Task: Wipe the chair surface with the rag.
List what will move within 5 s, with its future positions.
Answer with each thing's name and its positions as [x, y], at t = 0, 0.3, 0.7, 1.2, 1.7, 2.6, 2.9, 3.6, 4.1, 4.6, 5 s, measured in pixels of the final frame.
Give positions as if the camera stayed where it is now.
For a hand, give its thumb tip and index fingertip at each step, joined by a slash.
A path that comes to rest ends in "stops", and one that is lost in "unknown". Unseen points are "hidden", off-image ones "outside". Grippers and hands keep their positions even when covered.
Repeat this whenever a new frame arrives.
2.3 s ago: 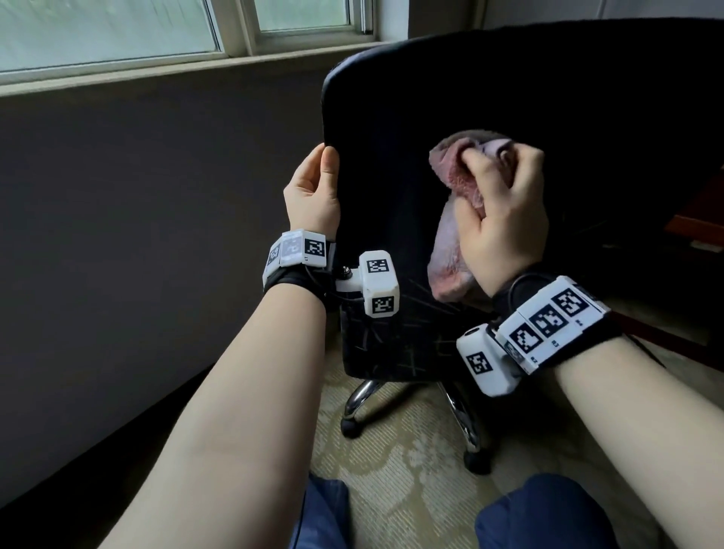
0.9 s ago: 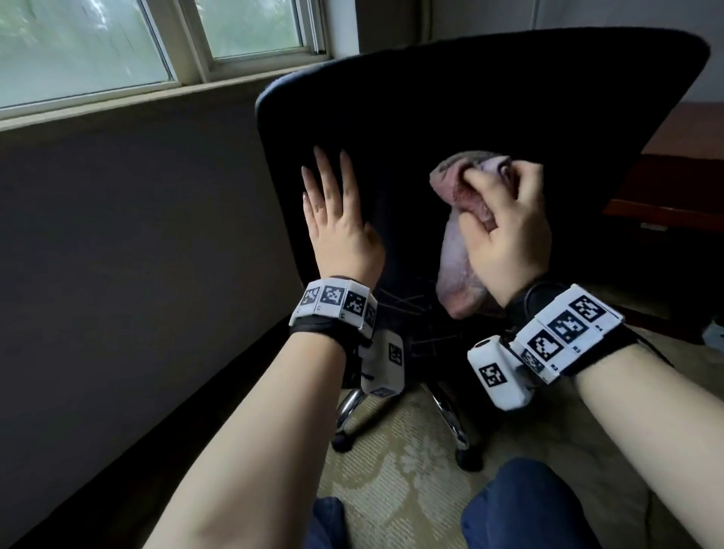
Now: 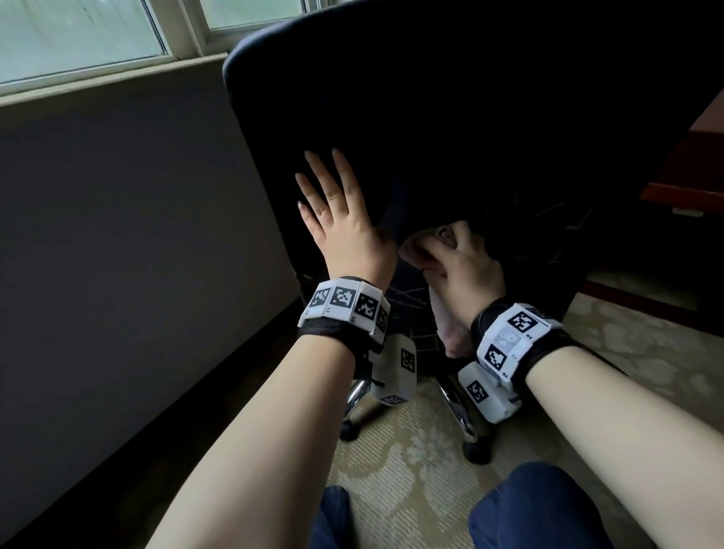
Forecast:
pink and lilac rag: [437, 285] [438, 308] [471, 212] [457, 220] [443, 336] [517, 202] [496, 265] [503, 296] [539, 198] [491, 287] [505, 329]
left hand: [382, 223]/[331, 158] [383, 225]/[329, 164] [364, 220]/[307, 160] [361, 214]/[300, 160] [358, 221]/[299, 164] [422, 209]/[361, 145] [427, 206]/[362, 149] [406, 202]/[335, 151] [434, 203]/[379, 135] [431, 209]/[376, 138] [432, 213]/[374, 142]
right hand: [428, 270]/[415, 242] [434, 295]/[419, 276] [476, 206]/[480, 163] [449, 218]/[450, 180] [431, 294]/[416, 275] [523, 191]/[525, 152] [493, 252]/[486, 220] [497, 279]/[483, 251] [551, 189]/[546, 166] [483, 275]/[478, 262] [495, 297]/[484, 287]

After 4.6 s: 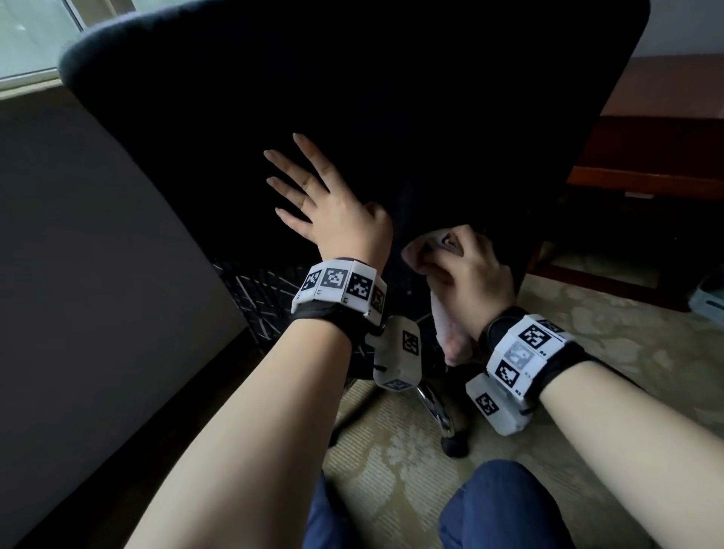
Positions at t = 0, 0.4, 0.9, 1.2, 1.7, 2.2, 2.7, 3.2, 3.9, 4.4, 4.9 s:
pink and lilac rag: [437, 289] [453, 330] [505, 200] [483, 265] [506, 308] [538, 214] [516, 299] [463, 306] [274, 261] [274, 284] [291, 309]
black swivel office chair: [379, 175] [380, 180] [369, 184] [371, 172] [378, 174] [374, 173] [384, 168] [377, 208] [352, 168] [332, 175] [375, 200]
left hand: [365, 213]/[296, 142] [365, 217]/[295, 147] [407, 214]/[340, 160] [410, 211]/[342, 159] [415, 220]/[349, 163] [406, 223]/[344, 161] [402, 228]/[344, 162] [352, 257]/[324, 174] [165, 187]/[150, 183] [174, 196]/[192, 204] [262, 221]/[256, 236]
right hand: [428, 277]/[422, 264] [441, 299]/[431, 288] [520, 189]/[519, 169] [481, 250]/[480, 240] [507, 289]/[498, 275] [555, 208]/[553, 174] [521, 290]/[512, 267] [465, 283]/[447, 255] [278, 247]/[263, 220] [280, 267]/[263, 241] [294, 300]/[273, 272]

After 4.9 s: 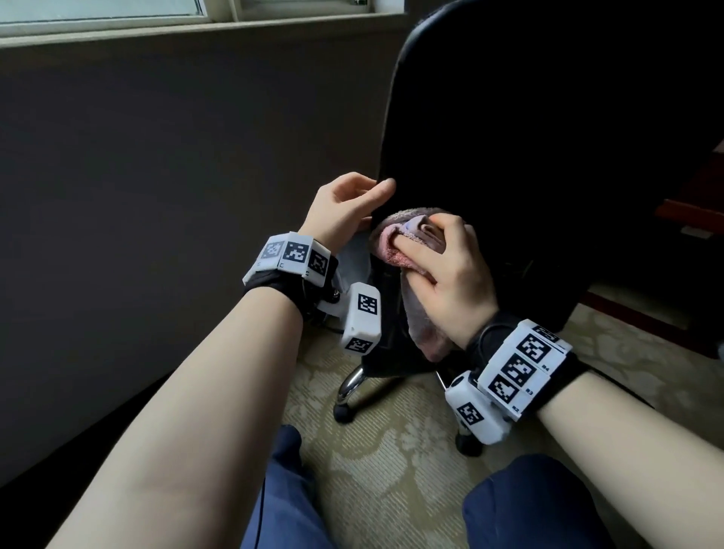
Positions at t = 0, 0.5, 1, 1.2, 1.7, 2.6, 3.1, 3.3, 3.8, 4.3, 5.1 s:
pink and lilac rag: [407, 269] [405, 275] [433, 388] [429, 371] [425, 259] [419, 330] [436, 267] [421, 305] [418, 347] [429, 269] [453, 302]
black swivel office chair: [515, 181] [520, 182] [496, 194] [498, 194] [495, 182] [474, 193] [477, 190] [468, 197] [455, 203] [449, 197] [455, 196]
left hand: [397, 184]/[386, 197] [442, 188]/[415, 209] [434, 186]/[413, 210] [429, 184]/[410, 209] [391, 203]/[391, 208] [367, 220]/[360, 210] [371, 237]/[361, 237] [366, 236]/[355, 236] [358, 233]/[352, 232] [337, 224]/[333, 225] [379, 241]/[328, 237]
right hand: [413, 261]/[397, 233] [406, 284]/[394, 255] [414, 365]/[409, 325] [413, 341]/[410, 319] [429, 259]/[427, 225] [412, 321]/[403, 298] [442, 264]/[439, 231] [420, 310]/[412, 282] [413, 328]/[402, 307] [435, 264]/[433, 236] [457, 298]/[452, 271]

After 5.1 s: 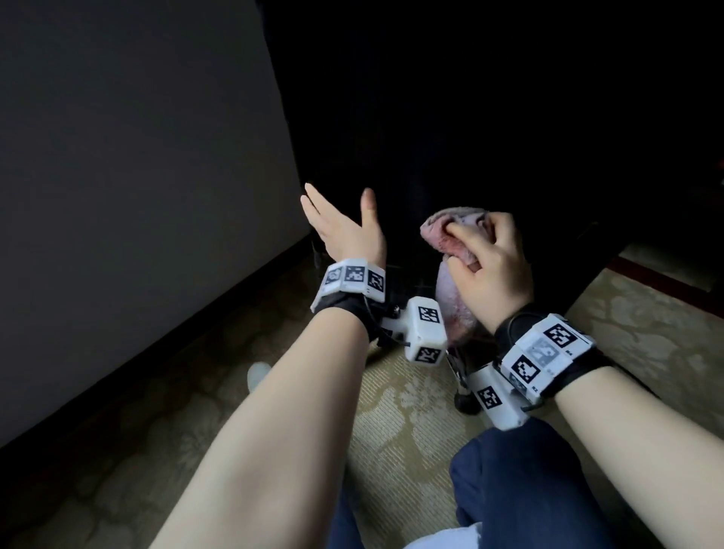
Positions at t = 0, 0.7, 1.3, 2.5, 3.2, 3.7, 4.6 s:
pink and lilac rag: [450, 263] [478, 248] [437, 280] [481, 284] [539, 254] [527, 246] [513, 289]
black swivel office chair: [458, 136] [467, 146] [460, 153] [472, 148] [482, 123] [485, 122] [474, 142]
left hand: [367, 192]/[310, 187] [399, 195]/[348, 182] [398, 196]/[347, 184] [413, 189]/[361, 175] [416, 182]/[370, 176] [439, 171]/[389, 174] [457, 185]/[406, 187]
right hand: [455, 257]/[450, 227] [488, 242]/[482, 213] [450, 286]/[437, 268] [488, 278]/[479, 254] [556, 240]/[545, 208] [535, 244]/[533, 212] [516, 282]/[503, 266]

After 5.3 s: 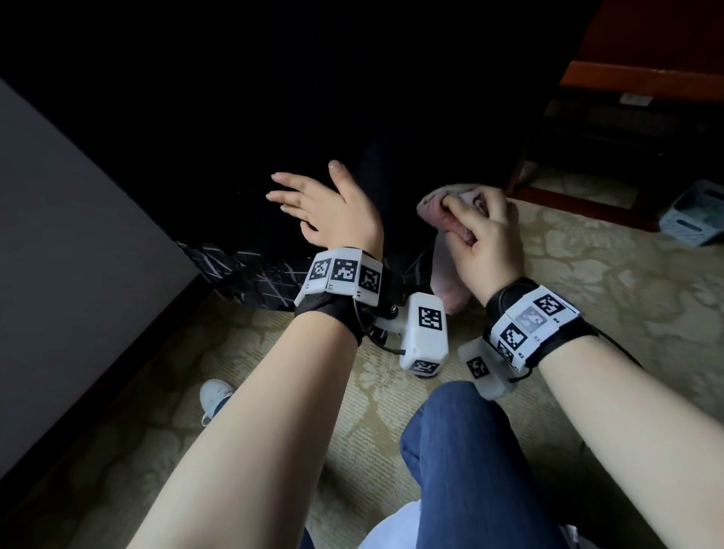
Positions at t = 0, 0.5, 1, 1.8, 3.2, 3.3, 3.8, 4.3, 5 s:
pink and lilac rag: [446, 239] [460, 287] [473, 234] [398, 266] [261, 291] [268, 298] [276, 293] [291, 303] [324, 335]
black swivel office chair: [322, 113] [327, 117] [328, 112] [318, 106] [287, 132] [296, 132] [328, 148] [320, 168] [343, 170]
left hand: [331, 163]/[279, 177] [330, 164]/[277, 178] [329, 165]/[275, 179] [303, 221]/[267, 182] [163, 236]/[147, 197] [170, 234]/[164, 205] [237, 209]/[244, 196] [253, 209]/[263, 231] [261, 229]/[271, 234]
right hand: [454, 230]/[445, 202] [462, 267]/[450, 248] [487, 231]/[482, 199] [405, 252]/[394, 221] [268, 277]/[251, 253] [274, 285]/[256, 261] [280, 287]/[263, 258] [314, 329]/[278, 306] [323, 339]/[301, 312]

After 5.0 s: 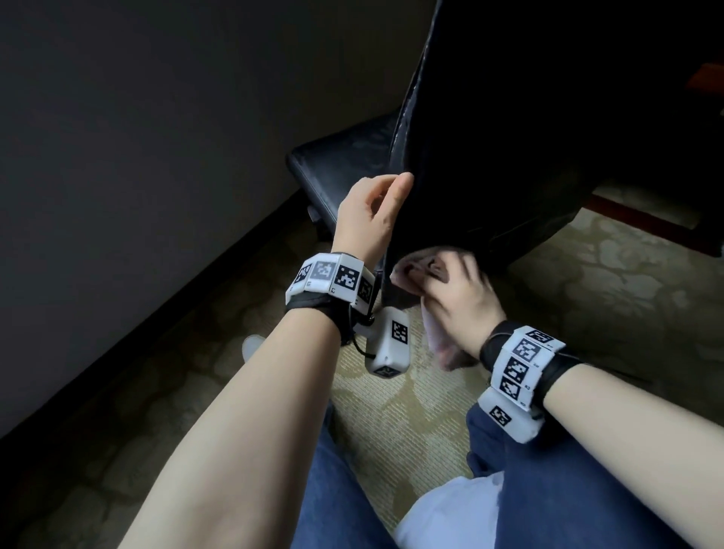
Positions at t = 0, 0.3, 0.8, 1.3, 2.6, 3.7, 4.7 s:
pink and lilac rag: [428, 297] [443, 239] [380, 283] [407, 275] [442, 240] [431, 274] [417, 266]
black swivel office chair: [515, 125] [503, 128] [461, 136] [455, 131] [459, 133] [452, 135] [432, 143]
left hand: [408, 176]/[411, 184] [404, 191]/[399, 198] [361, 183]/[359, 190] [344, 178]/[346, 184] [364, 210]/[317, 211] [338, 199]/[302, 214] [349, 183]/[313, 189]
right hand: [424, 300]/[408, 270] [457, 236]/[442, 211] [392, 297]/[368, 260] [414, 271]/[401, 246] [454, 237]/[448, 208] [433, 267]/[419, 247] [423, 268]/[413, 252]

